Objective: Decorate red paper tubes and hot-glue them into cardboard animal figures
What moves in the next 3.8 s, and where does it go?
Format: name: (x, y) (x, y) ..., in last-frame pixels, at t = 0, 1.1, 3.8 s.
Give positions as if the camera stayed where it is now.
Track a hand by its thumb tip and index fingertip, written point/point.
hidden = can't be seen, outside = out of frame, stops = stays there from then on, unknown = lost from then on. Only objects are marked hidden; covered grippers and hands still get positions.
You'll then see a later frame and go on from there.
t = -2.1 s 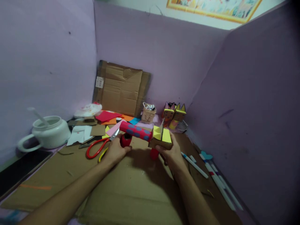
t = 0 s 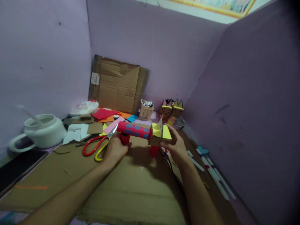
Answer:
right hand: (160, 143)/(165, 125) (158, 141)/(163, 125) (193, 130)/(188, 130)

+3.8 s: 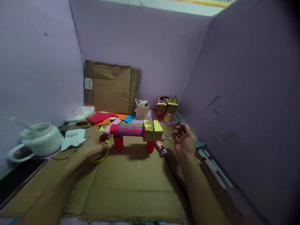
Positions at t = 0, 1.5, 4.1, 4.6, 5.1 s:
right hand: (185, 125)/(181, 125) (150, 139)/(159, 121) unknown

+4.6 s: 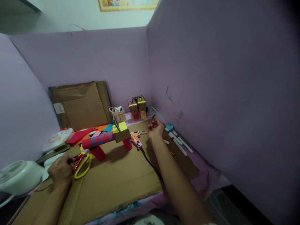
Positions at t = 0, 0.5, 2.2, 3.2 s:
cardboard animal figure with spotted red tube body: (111, 136) (111, 136) (117, 125) (105, 144)
right hand: (155, 117)/(154, 116) (149, 116)/(149, 116) (122, 130)/(124, 125) (131, 145)/(135, 143)

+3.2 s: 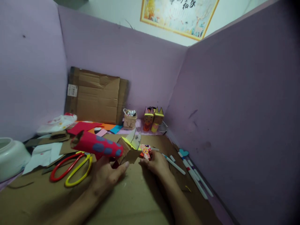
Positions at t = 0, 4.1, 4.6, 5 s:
cardboard animal figure with spotted red tube body: (118, 151) (111, 157) (109, 149) (111, 150)
floral patterned hot glue gun: (146, 152) (143, 160) (154, 143) (148, 146)
left hand: (128, 159)/(123, 162) (117, 156)/(112, 143) (122, 155)/(120, 154) (122, 156)/(121, 155)
right hand: (142, 160)/(146, 159) (146, 171)/(141, 155) (151, 148)/(152, 152) (149, 152)/(149, 154)

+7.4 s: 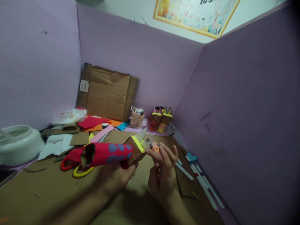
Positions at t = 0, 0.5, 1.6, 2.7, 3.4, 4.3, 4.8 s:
cardboard animal figure with spotted red tube body: (125, 152) (130, 161) (129, 149) (127, 146) (125, 143) (143, 141) (131, 127)
short red paper tube: (75, 156) (75, 156) (75, 156) (75, 156) (75, 156) (92, 153) (100, 151)
left hand: (136, 160)/(136, 152) (133, 166)/(134, 147) (136, 163)/(140, 148) (137, 159)/(132, 149) (131, 162)/(135, 147) unknown

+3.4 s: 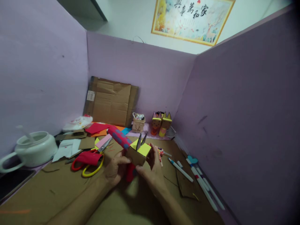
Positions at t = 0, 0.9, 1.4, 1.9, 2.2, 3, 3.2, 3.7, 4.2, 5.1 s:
cardboard animal figure with spotted red tube body: (128, 146) (144, 144) (133, 131) (127, 135) (124, 137) stops
short red paper tube: (89, 159) (101, 154) (108, 151) (108, 157) (121, 159) (132, 166) (133, 168) (129, 164) (126, 160) (126, 162)
floral patterned hot glue gun: (159, 153) (159, 153) (159, 153) (159, 153) (159, 153) (159, 153) (154, 153) (158, 148) (153, 153) (144, 168)
right hand: (137, 166)/(150, 144) (157, 154)/(162, 140) (143, 137)/(148, 133) unknown

